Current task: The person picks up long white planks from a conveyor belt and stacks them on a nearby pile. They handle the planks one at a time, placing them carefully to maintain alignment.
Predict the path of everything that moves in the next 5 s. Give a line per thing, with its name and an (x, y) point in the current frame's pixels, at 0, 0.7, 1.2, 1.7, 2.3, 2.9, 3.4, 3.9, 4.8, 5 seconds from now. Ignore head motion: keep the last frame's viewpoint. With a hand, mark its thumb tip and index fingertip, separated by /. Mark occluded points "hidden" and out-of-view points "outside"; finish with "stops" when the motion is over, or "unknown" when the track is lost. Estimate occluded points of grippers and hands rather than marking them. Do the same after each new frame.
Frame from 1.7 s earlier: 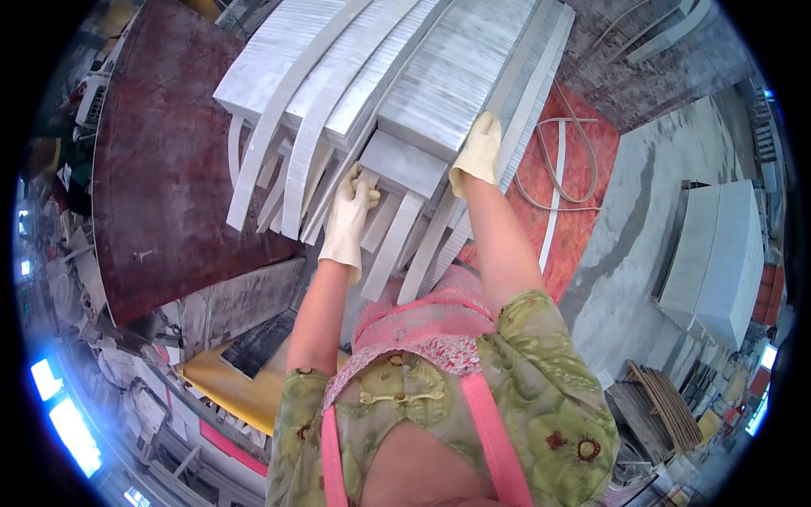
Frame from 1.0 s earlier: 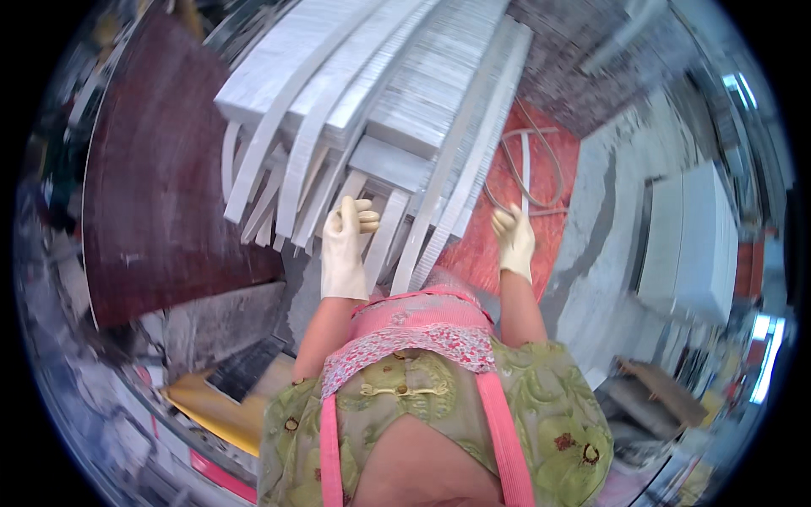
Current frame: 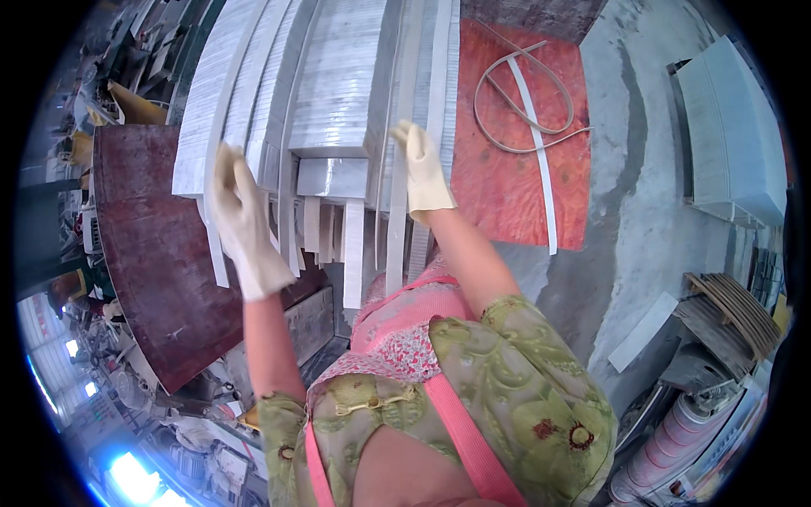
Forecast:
left hand: (240, 160)/(230, 146) (254, 124)/(242, 104) (253, 126)/(245, 107) (250, 120)/(242, 105) (245, 118)/(240, 107) (240, 117)/(241, 109) (239, 115)/(239, 106) (232, 225)/(249, 213) (201, 339)/(219, 304) (217, 363)/(232, 327)
right hand: (413, 127)/(401, 123) (383, 86)/(390, 76) (402, 96)/(410, 85) (457, 94)/(458, 87) (377, 99)/(392, 93) (316, 150)/(309, 129) (312, 141)/(308, 127) (548, 254)/(544, 256) (362, 208)/(373, 190) (365, 196)/(373, 191)

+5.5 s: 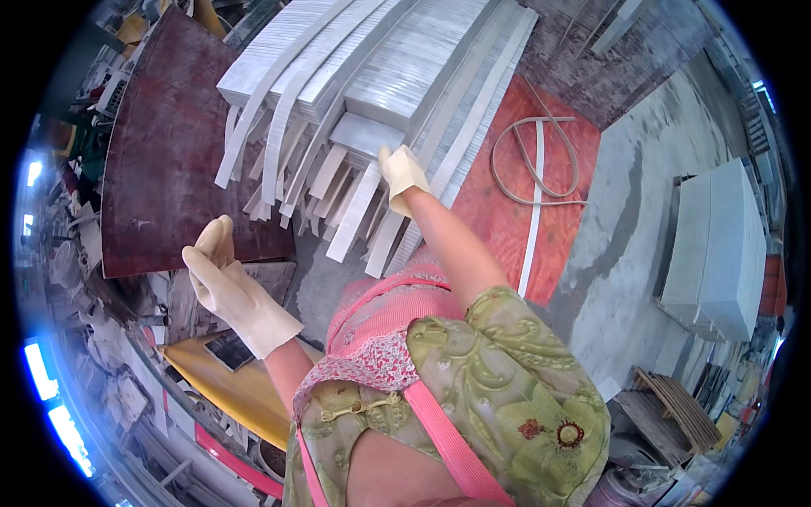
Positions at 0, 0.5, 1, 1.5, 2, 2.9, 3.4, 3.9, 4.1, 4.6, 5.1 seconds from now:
left hand: (185, 253)/(212, 225) (200, 242)/(226, 217) (239, 169)/(275, 155) (306, 189)/(338, 186) (315, 273)/(343, 263) (221, 433)/(215, 438) (230, 436)/(226, 437) (237, 452)/(235, 448) (225, 452)/(225, 453) (215, 441)/(224, 435) (200, 434)/(209, 433)
right hand: (389, 148)/(399, 156) (387, 149)/(402, 157) (477, 212)/(476, 212) (494, 268)/(493, 272) (455, 259)/(462, 259) (324, 293)/(328, 292) (199, 426)/(186, 419) (225, 435)/(204, 428) (224, 435)/(208, 430) (199, 422)/(187, 416) (180, 414)/(187, 410)

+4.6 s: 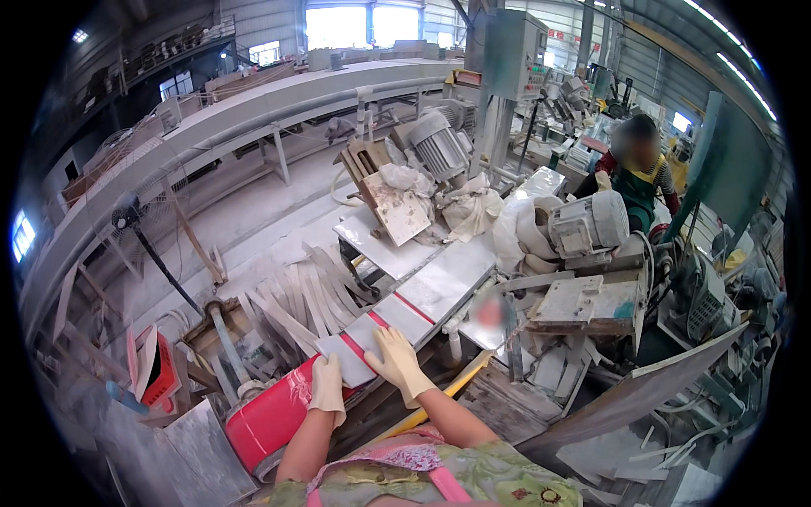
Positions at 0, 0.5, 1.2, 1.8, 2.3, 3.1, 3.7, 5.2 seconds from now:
small stack of white marble tiles: (343, 359) (357, 342) (365, 329) (378, 309) (382, 305) (384, 300) (386, 312) (382, 310)
left hand: (333, 353)/(336, 362) (348, 338)/(343, 343) (368, 326)/(354, 329) (393, 312)/(371, 319) (396, 307)/(371, 308) (394, 311)/(367, 304) (390, 312)/(357, 302) (384, 321)/(362, 324)
right hand: (368, 351)/(377, 329) (384, 321)/(383, 329) (401, 321)/(406, 309) (413, 321)/(423, 296) (406, 313)/(402, 324) (410, 312)/(407, 316) (440, 286)/(445, 281) (387, 349)/(396, 337)

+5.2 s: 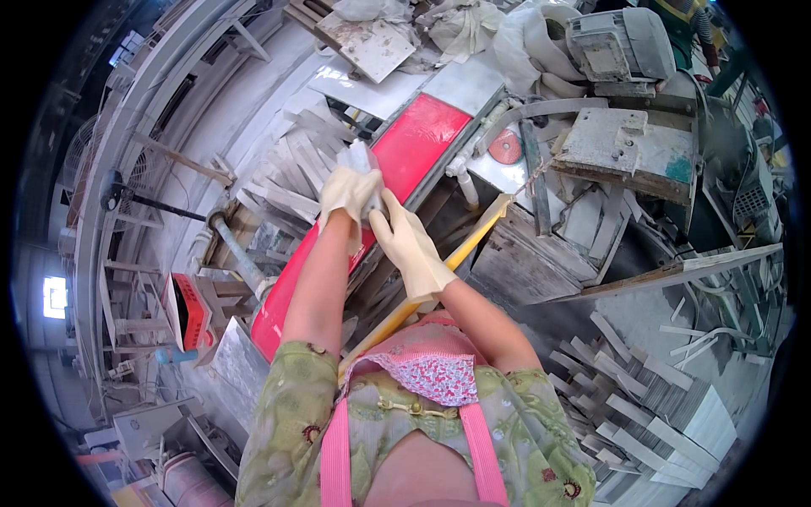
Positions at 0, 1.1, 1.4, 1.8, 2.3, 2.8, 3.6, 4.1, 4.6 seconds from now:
small stack of white marble tiles: (359, 166) (457, 243) (564, 408) (601, 474) (615, 466) (618, 476) (618, 477) (618, 469) (612, 469)
left hand: (374, 174)/(353, 182) (460, 232)/(469, 228) (575, 406)/(574, 394) (609, 474)/(607, 464) (618, 471)/(611, 460) (617, 483)/(603, 481) (611, 484)/(610, 483) (614, 469)/(615, 461) (610, 463)/(607, 465)
right hand: (376, 212)/(389, 191) (512, 419)/(509, 403) (531, 495)/(534, 481) outside outside/(570, 501) (606, 491)/(607, 483) (586, 496)/(605, 490) (606, 493)/(599, 482) (596, 490)/(604, 487)

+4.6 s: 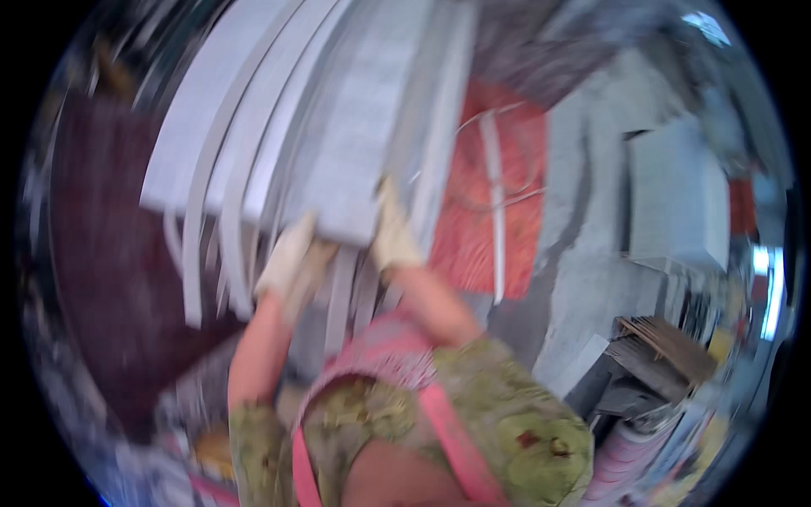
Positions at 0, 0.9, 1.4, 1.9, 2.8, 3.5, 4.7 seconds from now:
left hand: (316, 240)/(331, 224) (332, 239)/(322, 230) (320, 243)/(329, 237) (336, 241)/(332, 230) (327, 230)/(327, 234) (309, 217)/(323, 233) (304, 244)/(321, 243)
right hand: (380, 212)/(381, 185) (380, 167)/(382, 162) (405, 172)/(399, 164) (398, 174)/(392, 168) (389, 180)/(388, 168) (422, 172)/(424, 161) (438, 182)/(440, 168)

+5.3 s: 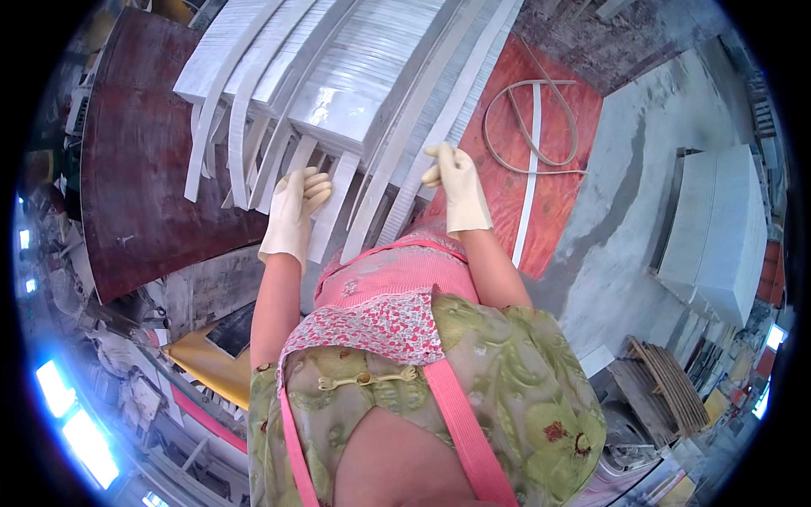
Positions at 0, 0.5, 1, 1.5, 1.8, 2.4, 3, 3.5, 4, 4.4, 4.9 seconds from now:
left hand: (301, 170)/(312, 171) (297, 186)/(306, 185) (313, 189)/(324, 185) (322, 180)/(338, 176) (320, 189)/(337, 186) (312, 192)/(330, 185) (305, 187)/(323, 179) (316, 168)/(328, 162) (342, 141)/(336, 109) (330, 128)/(328, 96) (215, 128)/(227, 124)
right hand: (443, 148)/(428, 156) (376, 165)/(385, 179) (432, 179)/(427, 193) (459, 204)/(457, 215) (408, 178)/(419, 181) (372, 140)/(410, 135) (374, 143)/(406, 130) (384, 165)/(394, 168) (350, 135)/(356, 95) (354, 134)/(354, 97) (290, 148)/(301, 126)

